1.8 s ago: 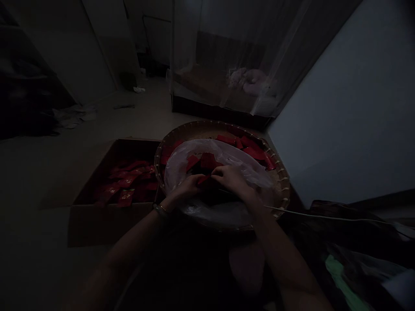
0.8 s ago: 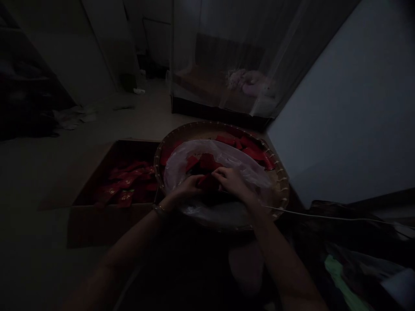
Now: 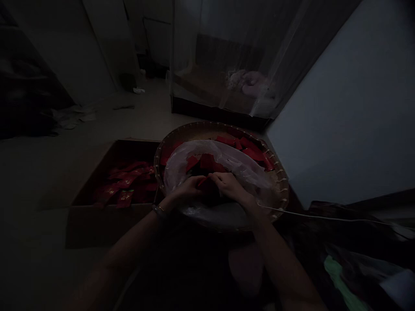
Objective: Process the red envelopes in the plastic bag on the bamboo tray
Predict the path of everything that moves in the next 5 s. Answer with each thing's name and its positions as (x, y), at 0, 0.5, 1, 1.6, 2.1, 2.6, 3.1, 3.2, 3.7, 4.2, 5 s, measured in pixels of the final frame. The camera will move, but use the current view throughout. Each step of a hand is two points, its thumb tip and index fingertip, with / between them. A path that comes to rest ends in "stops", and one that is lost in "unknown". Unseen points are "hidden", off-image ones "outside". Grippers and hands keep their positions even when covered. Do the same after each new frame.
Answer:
red foil packet: (207, 185) (206, 184) (206, 182) (207, 184) (208, 184) (209, 180) (210, 183) (214, 186) (217, 190) (217, 189) (211, 179)
black corded heat sealer: hidden hidden hidden (240, 199) (240, 199) (234, 192) (238, 185) (237, 184) (240, 186) (241, 186) (236, 191)
left hand: (209, 195)/(212, 184) (209, 195)/(212, 185) (210, 193)/(212, 184) (208, 198)/(213, 183) (208, 196)/(212, 185) (207, 195)/(210, 185) (209, 198)/(213, 189) (212, 201)/(216, 192) (216, 204)/(217, 199) (215, 202)/(218, 197) (211, 192)/(211, 186)
right hand: (210, 176)/(210, 184) (212, 179)/(210, 179) (213, 179)/(212, 179) (211, 174)/(214, 179) (211, 173)/(213, 177) (226, 197)/(224, 184) (229, 186)/(228, 176) (227, 186)/(226, 176) (227, 183)/(226, 176) (229, 183)/(228, 177) (228, 196)/(226, 184)

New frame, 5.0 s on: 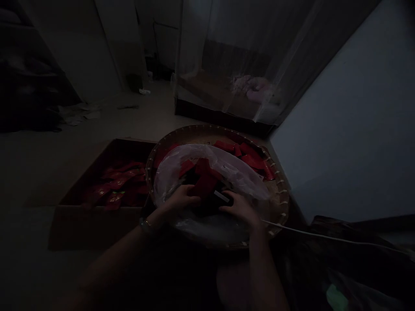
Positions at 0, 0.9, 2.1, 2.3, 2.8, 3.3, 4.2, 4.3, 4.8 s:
red foil packet: hidden hidden hidden (215, 173) (218, 184) (213, 190) (218, 187) (218, 187) (216, 183)
left hand: (202, 201)/(204, 194) (177, 170)/(178, 165) (214, 175)/(216, 173) (215, 177)/(214, 178) (219, 190)/(219, 178) (212, 189)/(212, 189) (209, 187)/(208, 185) (209, 186)/(208, 184) (204, 180)/(206, 179)
right hand: (221, 205)/(221, 192) (239, 187)/(226, 182) (220, 192)/(216, 191) (222, 189)/(220, 184) (221, 191)/(219, 186) (221, 190)/(218, 179) (221, 189)/(223, 198) (220, 190)/(221, 196) (218, 191)/(216, 186)

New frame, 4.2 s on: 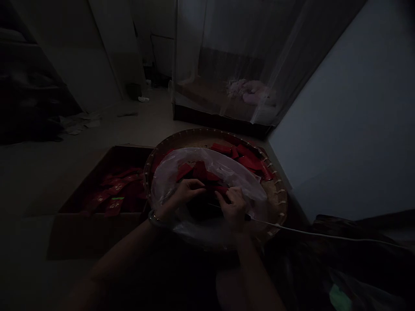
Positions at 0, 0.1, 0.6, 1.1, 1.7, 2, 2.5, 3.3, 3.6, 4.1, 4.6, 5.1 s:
red foil packet: (215, 189) (214, 189) (213, 186) (210, 192) (211, 192) (208, 187) (195, 176) (194, 176) (193, 176) (198, 181) (201, 183) (202, 184)
black corded heat sealer: (231, 210) (231, 210) (231, 210) (231, 210) (231, 210) (231, 210) (231, 210) (231, 210) (231, 210) (230, 198) (226, 195) (226, 199)
left hand: (206, 190)/(205, 188) (205, 189)/(205, 187) (201, 183)/(203, 182) (208, 196)/(210, 179) (204, 198)/(211, 184) (203, 195)/(206, 185) (196, 183)/(193, 170) (196, 182)/(193, 170) (195, 181)/(191, 170) (201, 187)/(199, 174) (203, 192)/(203, 179) (204, 193)/(204, 180)
right hand: (217, 192)/(220, 200) (217, 192)/(218, 198) (214, 193)/(213, 188) (216, 192)/(210, 189) (214, 191)/(208, 192) (221, 186)/(212, 188) (194, 214)/(190, 193) (195, 200)/(192, 198) (198, 199)/(193, 195) (219, 186)/(220, 180) (213, 185)/(212, 179) (214, 186)/(207, 183)

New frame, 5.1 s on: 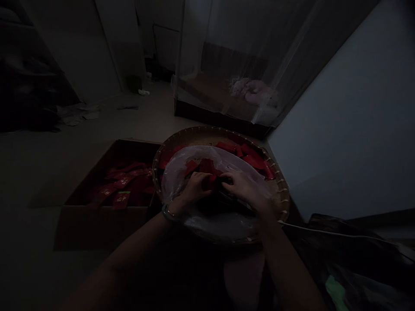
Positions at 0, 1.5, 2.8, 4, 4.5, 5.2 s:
red foil packet: (211, 181) (213, 186) (216, 187) (214, 187) (216, 191) (217, 190)
black corded heat sealer: (235, 195) (238, 204) (238, 204) (238, 204) (238, 197) (239, 198)
left hand: (212, 190)/(212, 177) (214, 193)/(220, 182) (211, 204)/(217, 195) (215, 202)/(219, 189) (214, 209)/(218, 200) (213, 207)/(218, 197)
right hand: (224, 183)/(217, 179) (216, 190)/(212, 192) (216, 188)/(218, 193) (220, 182)/(221, 183) (225, 191)/(224, 182) (229, 188)/(232, 194)

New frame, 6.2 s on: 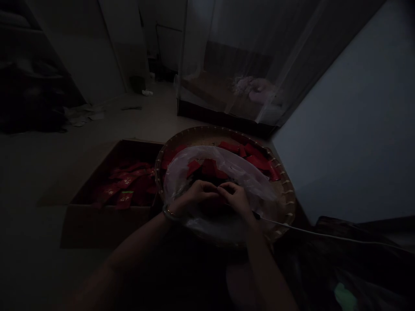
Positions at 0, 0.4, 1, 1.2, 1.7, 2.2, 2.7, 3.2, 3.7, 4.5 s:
red foil packet: (216, 194) (219, 201) (214, 190) (215, 191) (214, 190) (214, 191) (211, 196) (216, 188) (215, 185) (222, 197)
black corded heat sealer: (242, 208) (242, 208) (242, 208) (242, 208) (242, 208) (242, 208) (242, 208) (239, 198) (237, 206) (242, 197)
left hand: (219, 196)/(220, 195) (220, 198)/(220, 197) (215, 184)/(212, 185) (216, 184)/(213, 185) (218, 190)/(217, 186) (218, 190)/(217, 189) (218, 188)/(214, 193) (218, 199)/(218, 196) (218, 198)/(218, 195) (223, 209)/(223, 205)
right hand: (219, 188)/(219, 188) (226, 182)/(226, 182) (220, 186)/(223, 183) (220, 187)/(222, 188) (219, 188)/(220, 188) (220, 187)/(221, 188) (219, 189)/(220, 188) (235, 186)/(232, 183) (233, 211)/(229, 198) (233, 196)/(234, 189)

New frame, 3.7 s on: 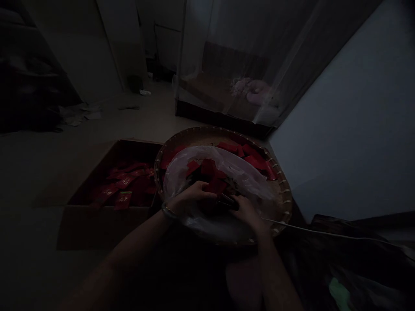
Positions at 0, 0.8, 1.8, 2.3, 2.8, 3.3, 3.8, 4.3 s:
red foil packet: (215, 185) (221, 197) (223, 196) (223, 190) (220, 199) (215, 189) (214, 193) (218, 201)
black corded heat sealer: (236, 205) (241, 196) (248, 189) (247, 199) (245, 207) (239, 203) (246, 197) (241, 198)
left hand: (218, 198)/(217, 194) (222, 208)/(222, 204) (217, 209)/(216, 207) (219, 204)/(222, 199) (222, 201)/(221, 204) (218, 193)/(217, 192) (218, 186)/(219, 190) (222, 201)/(221, 203)
right hand: (232, 211)/(228, 197) (232, 195)/(233, 188) (243, 190)/(243, 186) (238, 189)/(235, 184) (226, 185)/(223, 190) (235, 210)/(231, 196) (241, 201)/(240, 191) (233, 196)/(230, 190)

